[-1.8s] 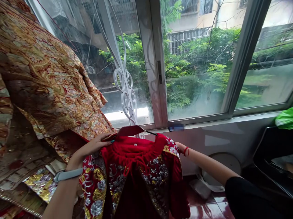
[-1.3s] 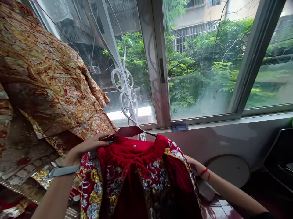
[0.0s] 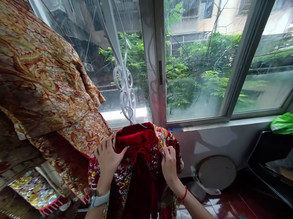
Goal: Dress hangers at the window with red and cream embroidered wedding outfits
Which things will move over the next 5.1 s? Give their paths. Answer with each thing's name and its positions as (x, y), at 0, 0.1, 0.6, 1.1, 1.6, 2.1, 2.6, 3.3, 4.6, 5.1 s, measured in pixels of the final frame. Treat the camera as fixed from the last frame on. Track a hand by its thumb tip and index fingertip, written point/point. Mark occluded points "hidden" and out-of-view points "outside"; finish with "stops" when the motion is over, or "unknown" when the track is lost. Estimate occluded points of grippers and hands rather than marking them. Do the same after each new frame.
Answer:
red embroidered jacket: (137, 173) (135, 174) (143, 170) (135, 177) (123, 190) (140, 176) (144, 171) (143, 173) (134, 169) (131, 170)
left hand: (124, 145)/(113, 135) (120, 142)/(112, 135) (116, 142)/(115, 135) (107, 167)/(109, 165) (143, 172)/(145, 167) (132, 166)/(131, 162) (126, 155)/(123, 149) (128, 147)/(128, 145) outside outside
right hand: (167, 156)/(161, 142) (170, 150)/(162, 140) (158, 173)/(153, 154) (159, 154)/(155, 144) (149, 169)/(143, 155) (150, 173)/(144, 159) (156, 136)/(153, 130) (147, 126)/(143, 126) outside/(112, 202) (121, 206)/(120, 209)

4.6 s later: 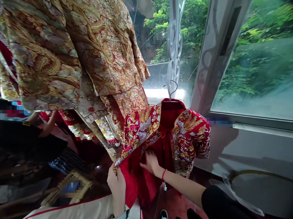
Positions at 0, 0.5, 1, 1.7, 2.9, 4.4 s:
red embroidered jacket: (163, 140) (161, 140) (161, 142) (163, 144) (170, 140) (162, 143)
left hand: (118, 167)/(119, 161) (116, 174)/(116, 165) (162, 169)/(153, 160) (169, 162)/(157, 154) (161, 142)/(156, 135) (168, 183)/(166, 182)
right hand: (140, 165)/(143, 154) (148, 159)/(147, 161) (175, 165)/(177, 169) (172, 125)/(174, 126) (177, 146)/(178, 132) (182, 170)/(185, 174)

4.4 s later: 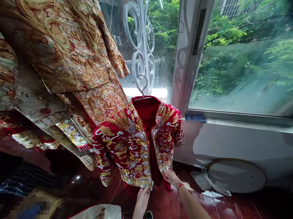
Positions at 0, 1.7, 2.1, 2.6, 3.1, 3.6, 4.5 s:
red embroidered jacket: (143, 145) (145, 152) stops
left hand: (148, 186)/(146, 186) (145, 203)/(144, 203) (153, 205)/(151, 194) (152, 206)/(149, 196) (151, 208)/(148, 202) (152, 209)/(148, 203) (150, 211)/(147, 202)
right hand: (162, 170)/(165, 173) outside/(154, 210) (156, 215)/(156, 207) (156, 217)/(155, 207) (155, 217)/(156, 210) outside/(156, 208) (155, 217)/(154, 207)

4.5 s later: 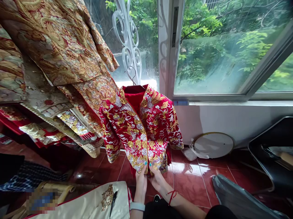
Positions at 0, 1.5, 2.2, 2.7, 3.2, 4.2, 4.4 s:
left hand: (146, 165)/(144, 162) (147, 168)/(143, 165) (147, 170)/(142, 166) (146, 169)/(142, 165) (146, 169)/(142, 165) (145, 171)/(141, 169) (144, 169)/(141, 169)

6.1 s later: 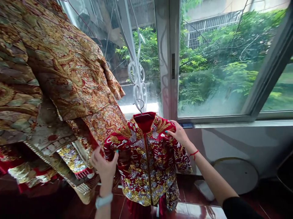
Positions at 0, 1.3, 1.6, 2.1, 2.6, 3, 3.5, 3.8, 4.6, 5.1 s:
red embroidered jacket: (147, 159) (149, 158) (149, 159) (151, 160) (152, 157) (151, 158) (154, 154) (153, 151) (145, 157) (145, 157)
left hand: (117, 153)/(104, 148) (119, 141)/(113, 138) (116, 141)/(109, 138) (116, 141)/(112, 139) (120, 147)/(116, 145) (124, 159)/(109, 155) (122, 169)/(115, 171) (118, 172)/(112, 172) outside outside
right hand: (167, 130)/(170, 120) (168, 119)/(169, 123) (168, 119)/(166, 123) (163, 123)/(160, 121) (171, 126)/(167, 122) (170, 131)/(171, 121) (174, 136)/(176, 130) (180, 138)/(180, 135) unknown

